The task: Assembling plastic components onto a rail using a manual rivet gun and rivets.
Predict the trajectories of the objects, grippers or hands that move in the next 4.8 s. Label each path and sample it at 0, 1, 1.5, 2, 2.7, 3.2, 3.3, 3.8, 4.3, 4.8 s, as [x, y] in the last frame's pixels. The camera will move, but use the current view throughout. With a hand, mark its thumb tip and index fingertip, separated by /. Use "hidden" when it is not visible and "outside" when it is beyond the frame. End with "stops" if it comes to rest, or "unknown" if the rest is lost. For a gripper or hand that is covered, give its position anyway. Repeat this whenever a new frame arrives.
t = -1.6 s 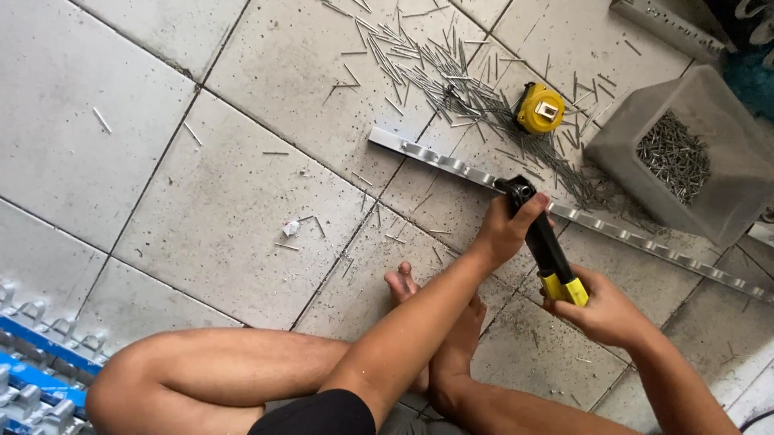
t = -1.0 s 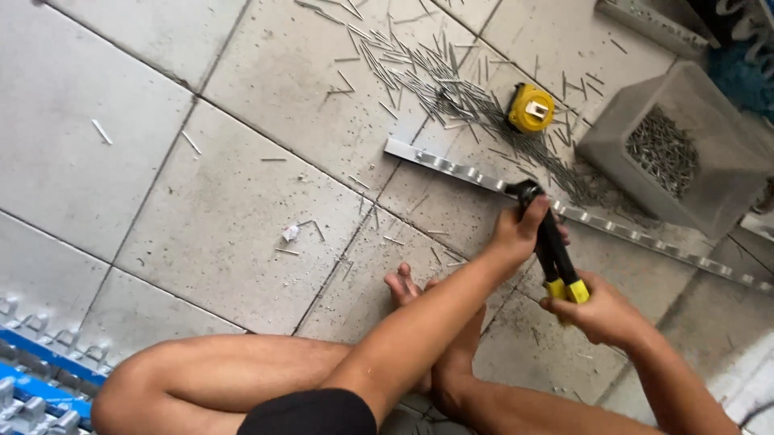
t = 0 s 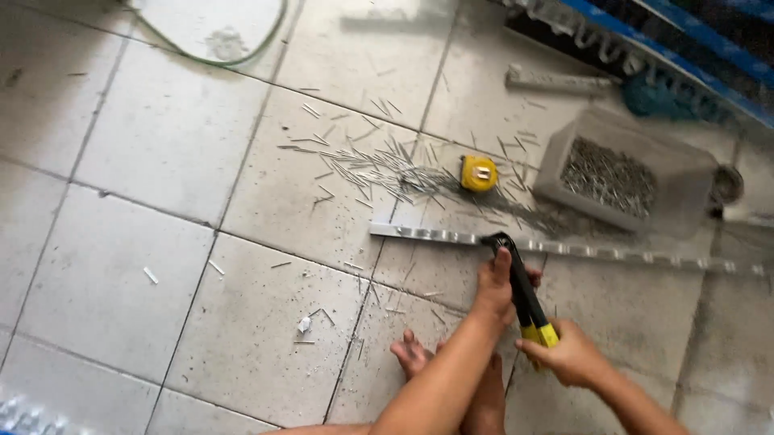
black rivet gun with yellow handles: [522, 294] [537, 288] [547, 307] [560, 326] [538, 316] [541, 313] [539, 311] [531, 250] [497, 279] [496, 262]
silver and blue rail with hooks: [568, 250] [568, 250] [568, 250] [568, 250] [568, 250] [568, 250] [568, 250] [568, 250] [524, 252] [525, 250]
small metal rivet: hidden hidden hidden [587, 147] [526, 275] [530, 272] [530, 272] hidden hidden hidden
left hand: [501, 252]/[527, 270] [554, 261]/[542, 270] [558, 325]/[520, 285] [570, 346]/[562, 315] [533, 334]/[520, 307] [529, 332]/[525, 305] [527, 334]/[522, 307] [562, 233]/[533, 231] [442, 241]/[446, 234] [449, 253]/[448, 211]
right hand: [522, 346]/[536, 351] [538, 341]/[554, 348] [591, 186]/[592, 181] [599, 162]/[592, 151] [542, 283]/[539, 279] [532, 271]/[529, 264] [531, 271]/[531, 265] [521, 310]/[512, 290] [518, 298]/[523, 326] [514, 277]/[535, 307]

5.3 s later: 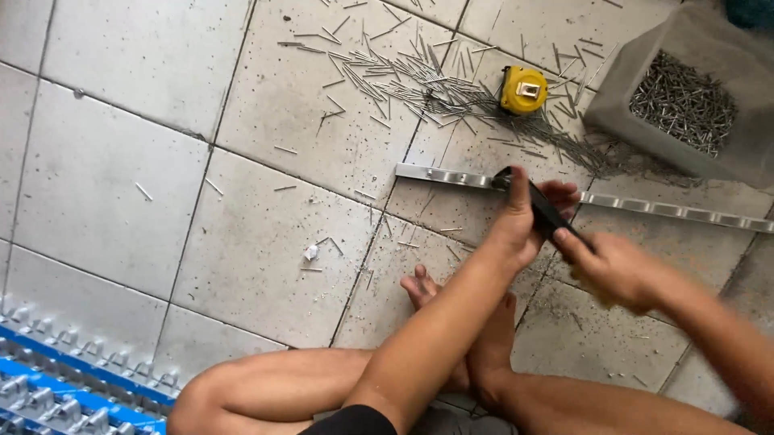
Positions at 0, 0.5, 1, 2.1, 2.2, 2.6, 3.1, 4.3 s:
black rivet gun with yellow handles: [547, 216] [551, 242] [561, 239] [568, 237] [563, 236] [556, 230] [582, 230] [593, 288]
left hand: [509, 173]/[562, 191] [505, 184]/[542, 205] [518, 184]/[560, 207] [549, 178]/[558, 223] [521, 170]/[568, 208] [535, 172]/[566, 206] [593, 257]/[588, 221] [582, 291]/[578, 266]
right hand: [559, 237]/[575, 273] [608, 286]/[587, 286] [567, 308]/[576, 302] [610, 317]/[621, 310] [567, 301]/[579, 303] [547, 285]/[564, 282] [660, 215]/[651, 197] [585, 249]/[550, 221]

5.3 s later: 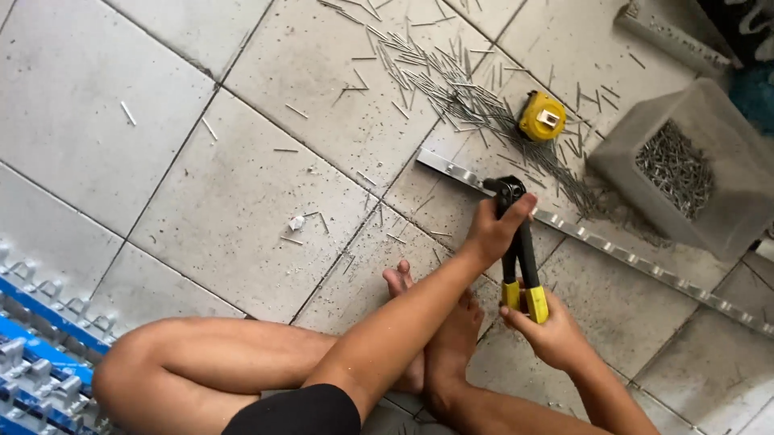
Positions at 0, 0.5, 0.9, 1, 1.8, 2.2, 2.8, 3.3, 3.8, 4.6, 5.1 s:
black rivet gun with yellow handles: [521, 245] [545, 239] [542, 238] [540, 237] [532, 226] [557, 222] [536, 228] [538, 231] [520, 233] [547, 240] [545, 237]
left hand: [530, 201]/[525, 225] [533, 202]/[535, 217] [535, 205]/[536, 220] [539, 205]/[532, 224] [530, 204]/[528, 217] [526, 197]/[535, 218] [534, 174]/[554, 200] [517, 172]/[545, 207] [477, 180]/[525, 211] [510, 181]/[540, 208] [526, 182]/[542, 210]
right hand: [508, 315]/[513, 295] [561, 304]/[566, 294] [550, 299]/[552, 287] [546, 302]/[546, 291] [528, 288]/[531, 271] [583, 254]/[575, 288] [521, 283]/[536, 282] [526, 281]/[546, 298] [525, 287]/[526, 287] [552, 312]/[569, 308] [561, 319]/[579, 320]

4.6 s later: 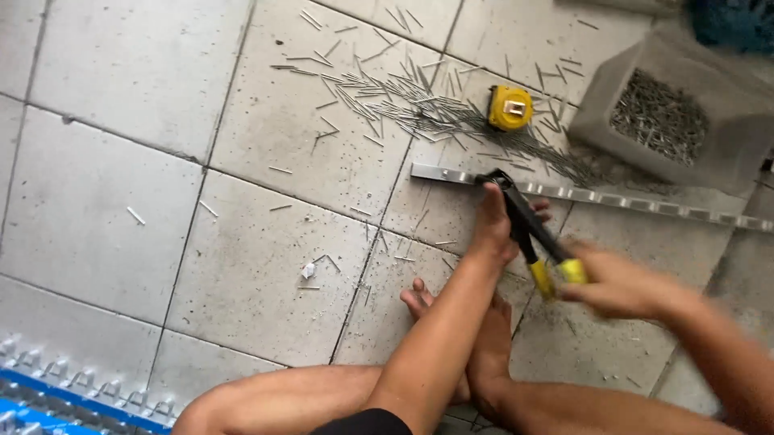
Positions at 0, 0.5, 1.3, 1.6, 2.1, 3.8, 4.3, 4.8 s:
black rivet gun with yellow handles: [530, 230] [529, 226] [517, 227] [508, 226] [504, 226] hidden [561, 336] hidden
silver and blue rail with hooks: [599, 198] [599, 198] [599, 198] [599, 198] [599, 198] [599, 198] [500, 199] [131, 356]
left hand: [480, 183]/[517, 200] [496, 179]/[521, 201] [453, 196]/[512, 209] [445, 194]/[508, 210] [441, 198]/[503, 212] [658, 307]/[626, 278] [471, 207]/[480, 192] outside
right hand: [551, 299]/[568, 290] [562, 303]/[581, 299] [543, 279]/[560, 266] [546, 274]/[556, 260] [532, 271]/[541, 261] unknown

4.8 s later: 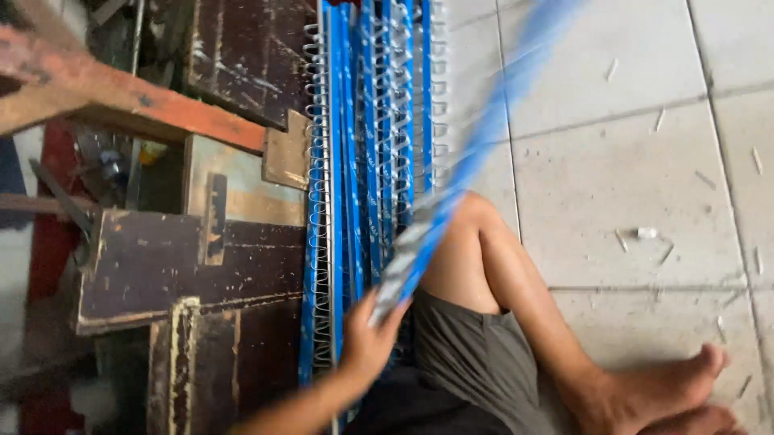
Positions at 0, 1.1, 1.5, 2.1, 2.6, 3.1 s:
black rivet gun with yellow handles: hidden outside outside hidden hidden [613, 296]
left hand: [421, 335]/[412, 313] outside/[700, 365] outside unknown

